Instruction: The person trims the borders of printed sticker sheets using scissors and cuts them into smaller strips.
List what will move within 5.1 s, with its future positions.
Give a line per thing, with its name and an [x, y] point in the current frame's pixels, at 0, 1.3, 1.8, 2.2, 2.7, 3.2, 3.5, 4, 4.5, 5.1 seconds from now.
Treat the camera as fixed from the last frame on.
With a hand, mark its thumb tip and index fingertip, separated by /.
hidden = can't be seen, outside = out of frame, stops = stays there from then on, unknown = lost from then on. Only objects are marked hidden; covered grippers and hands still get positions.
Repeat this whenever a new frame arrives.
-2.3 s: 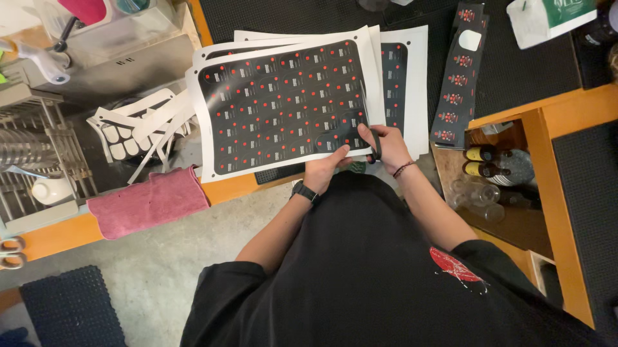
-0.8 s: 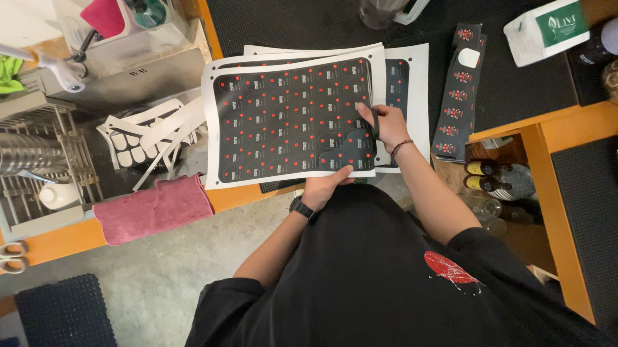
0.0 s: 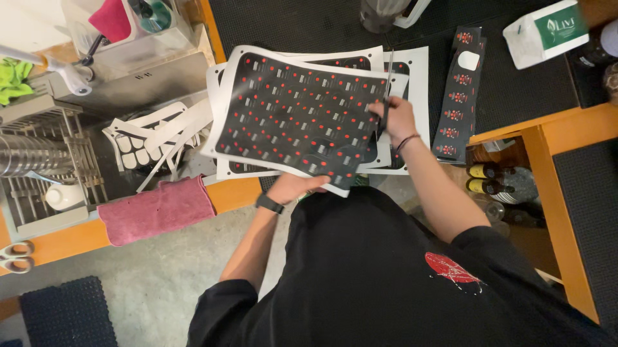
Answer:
black sticker sheet with red dots: [299, 118] [278, 91] [283, 92] [284, 91] [285, 90] [285, 92] [285, 93] [289, 95] [292, 96] [304, 100]
black-handled scissors: [386, 98] [362, 158] [360, 154] [361, 153] [361, 153] [361, 154] [361, 156] [367, 150] [367, 147] [370, 137]
left hand: [325, 180]/[325, 161] [336, 137]/[335, 133] [341, 138]/[337, 132] [340, 139]/[336, 134] [341, 139]/[338, 135] [341, 139]/[337, 134] [330, 134]/[329, 132] [340, 142]/[334, 136] [339, 148]/[335, 142] [343, 157]/[340, 150]
right hand: [370, 105]/[373, 103] [350, 169]/[352, 169] [349, 163]/[350, 165] [349, 164]/[351, 165] [350, 164]/[350, 165] [349, 164]/[352, 166] [348, 166]/[355, 172] [355, 150]/[355, 161] [355, 145]/[355, 155] [361, 130]/[356, 145]

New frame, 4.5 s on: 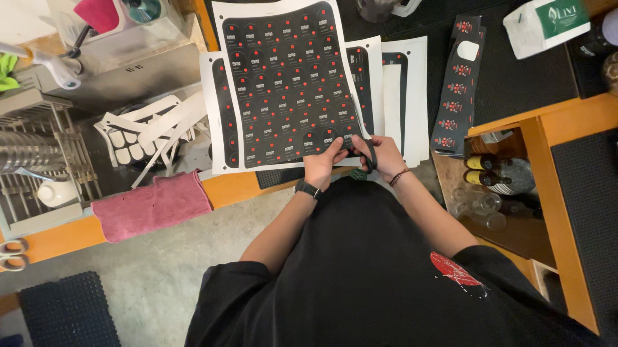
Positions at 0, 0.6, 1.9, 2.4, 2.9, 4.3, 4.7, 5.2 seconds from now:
black sticker sheet with red dots: [291, 87] [302, 91] [305, 99] [308, 105] [310, 107] [310, 111] [287, 84] [271, 108]
black-handled scissors: [367, 139] [370, 129] [369, 115] [372, 105] [373, 96] [386, 76] [371, 97] [359, 138]
left hand: [339, 140]/[334, 134] [343, 150]/[339, 142] [344, 161]/[339, 150] [344, 168]/[341, 158] [345, 173]/[343, 162] [315, 185]/[313, 168] [297, 179]/[290, 133] [323, 119]/[328, 118]
right hand: [355, 137]/[355, 147] [361, 122]/[356, 137] [360, 109]/[353, 121] [362, 98]/[355, 111] [364, 91]/[358, 103] [371, 79]/[371, 83] [357, 94]/[362, 95] [348, 150]/[348, 151]

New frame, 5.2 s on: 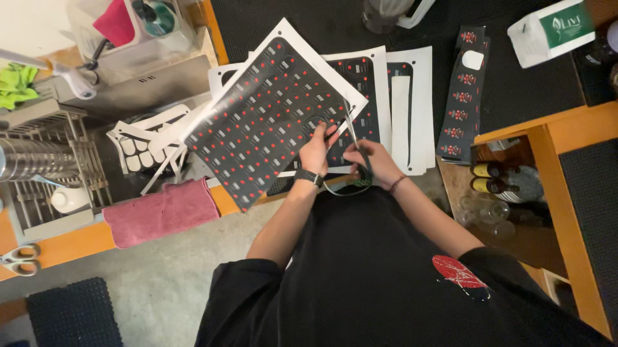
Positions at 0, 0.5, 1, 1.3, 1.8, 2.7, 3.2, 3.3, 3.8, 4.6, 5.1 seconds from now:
black sticker sheet with red dots: [270, 116] [275, 114] [277, 114] [277, 115] [277, 115] [284, 119] [288, 122] [288, 123] [292, 125] [296, 125] [306, 125]
black-handled scissors: [356, 143] [363, 151] [365, 152] [365, 152] [364, 154] [365, 144] [366, 138] [366, 138] [368, 130] [374, 106] [383, 98]
left hand: [321, 125]/[327, 124] [329, 137]/[325, 133] [338, 138]/[332, 131] [338, 138]/[332, 132] [337, 138]/[332, 133] [343, 149]/[341, 144] [346, 155]/[345, 151] [345, 155]/[344, 150] [350, 160]/[348, 155] [350, 171]/[349, 162] [347, 182]/[345, 172]
right hand: [346, 155]/[347, 155] [354, 166]/[354, 165] [354, 165]/[354, 165] [355, 166]/[354, 166] [351, 165]/[356, 170] [356, 143]/[353, 155] [356, 136]/[356, 150] [356, 136]/[356, 151] [358, 126]/[355, 138] [362, 104]/[362, 118] [370, 94]/[371, 105]

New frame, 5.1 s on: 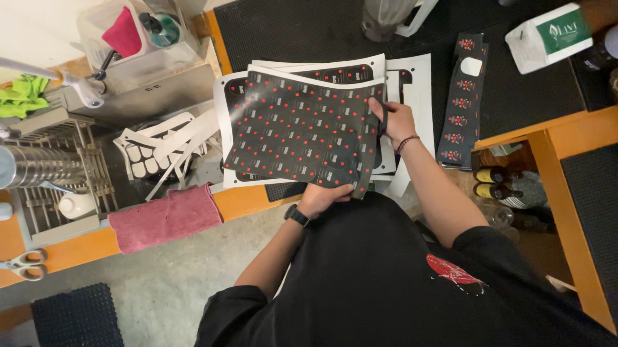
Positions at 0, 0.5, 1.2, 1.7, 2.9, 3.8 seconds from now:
black sticker sheet with red dots: [309, 130] [293, 80] [283, 85] [288, 87] [296, 95] [306, 94]
black-handled scissors: [384, 104] [375, 120] [368, 160] [361, 161] [367, 158] [369, 148]
left hand: [348, 186]/[347, 176] [297, 167]/[296, 136] [333, 129]/[331, 129] [336, 131]/[337, 131] [346, 142]/[342, 139] [329, 138]/[324, 134]
right hand: [371, 100]/[372, 111] [356, 128]/[362, 125] [354, 172]/[354, 169] [351, 170]/[350, 173] [358, 157]/[355, 166] [361, 144]/[356, 155]

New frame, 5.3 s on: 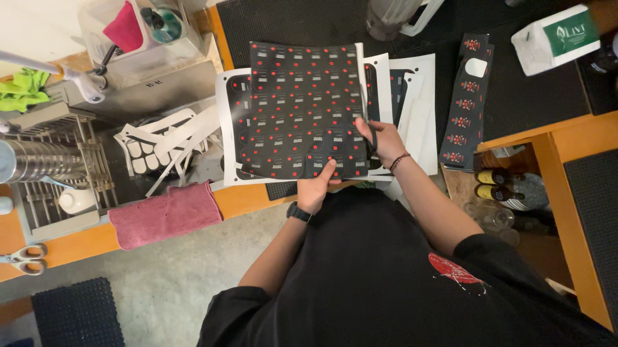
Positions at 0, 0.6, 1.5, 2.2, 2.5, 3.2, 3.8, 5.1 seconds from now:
black sticker sheet with red dots: [306, 111] [308, 117] [310, 120] [312, 124] [313, 126] [304, 87] stops
black-handled scissors: [369, 125] [372, 108] [372, 99] [372, 96] [378, 93] [455, 147] [437, 152] [373, 132]
bunch of white border strips: [415, 120] [415, 120] [415, 120] [415, 120] [415, 120] [433, 128] [420, 140] [196, 117]
left hand: [331, 160]/[331, 155] [332, 169]/[330, 163] [328, 176]/[326, 169] [326, 180]/[324, 173] [326, 183]/[323, 177] [357, 161]/[350, 155] [396, 171]/[405, 153] [196, 107]/[188, 99]
right hand: [358, 121]/[356, 129] [365, 102]/[357, 116] [364, 91]/[357, 107] [363, 89]/[358, 103] [369, 85]/[366, 98] [432, 148]/[451, 151] [412, 159]/[430, 157] [361, 149]/[369, 139]

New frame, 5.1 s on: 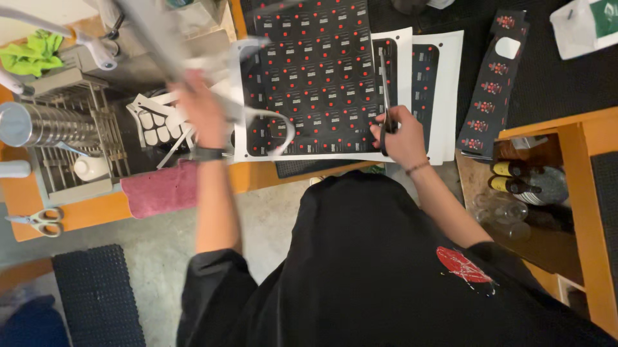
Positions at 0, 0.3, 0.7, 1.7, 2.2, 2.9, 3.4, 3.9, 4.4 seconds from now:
black sticker sheet with red dots: [319, 67] [319, 67] [318, 60] [339, 73] [321, 78] [305, 81] [313, 84] [310, 85] [317, 89]
black-handled scissors: [387, 111] [380, 94] [378, 99] [395, 92] [410, 103] [384, 152] [378, 142] [377, 142] [379, 136]
bunch of white border strips: [198, 87] [185, 89] stops
left hand: [203, 77]/[195, 69] [167, 91]/[106, 74] [286, 110]/[254, 89] [306, 139]/[282, 114] [247, 131]/[266, 104] [351, 117]/[350, 114] [357, 123]/[347, 115] [356, 122]/[350, 116] [361, 130]/[355, 124]
right hand: [372, 129]/[381, 119] [365, 114]/[385, 102] [367, 115]/[381, 106] [375, 106]/[388, 107] [388, 105]/[398, 104] [377, 163]/[374, 164] [367, 150]/[367, 151] [365, 150]/[369, 153] [368, 141]/[372, 148]

